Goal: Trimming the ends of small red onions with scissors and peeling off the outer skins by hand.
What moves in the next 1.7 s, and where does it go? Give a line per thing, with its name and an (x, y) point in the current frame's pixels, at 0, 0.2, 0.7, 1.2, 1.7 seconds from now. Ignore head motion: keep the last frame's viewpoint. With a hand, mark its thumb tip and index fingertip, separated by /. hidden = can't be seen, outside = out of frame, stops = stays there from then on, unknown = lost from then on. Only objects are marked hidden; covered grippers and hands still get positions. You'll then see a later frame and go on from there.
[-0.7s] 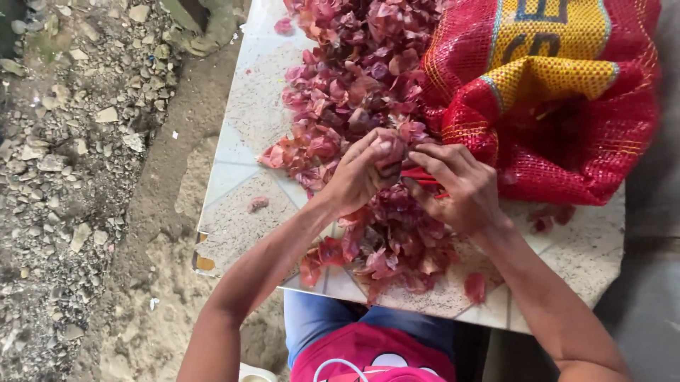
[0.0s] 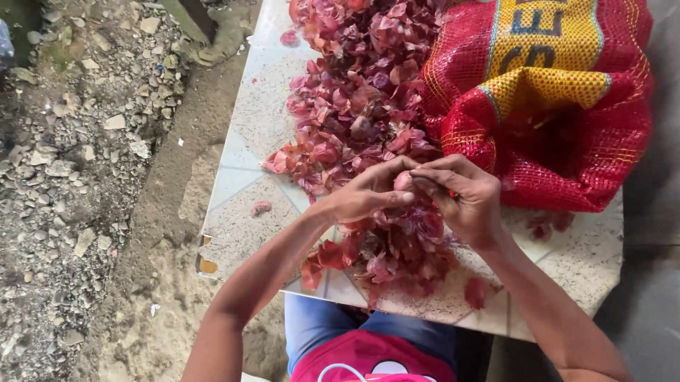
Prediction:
small red onion: (405, 184) (406, 201) (395, 152) (421, 186) (406, 195)
left hand: (411, 197)/(423, 173) (399, 218)/(426, 190) (401, 173)/(393, 131) (415, 201)/(415, 170) (427, 208)/(414, 181)
right hand: (414, 179)/(414, 172) (425, 177)/(422, 173) (423, 170)/(427, 156) (387, 193)/(409, 170) (415, 173)/(412, 193)

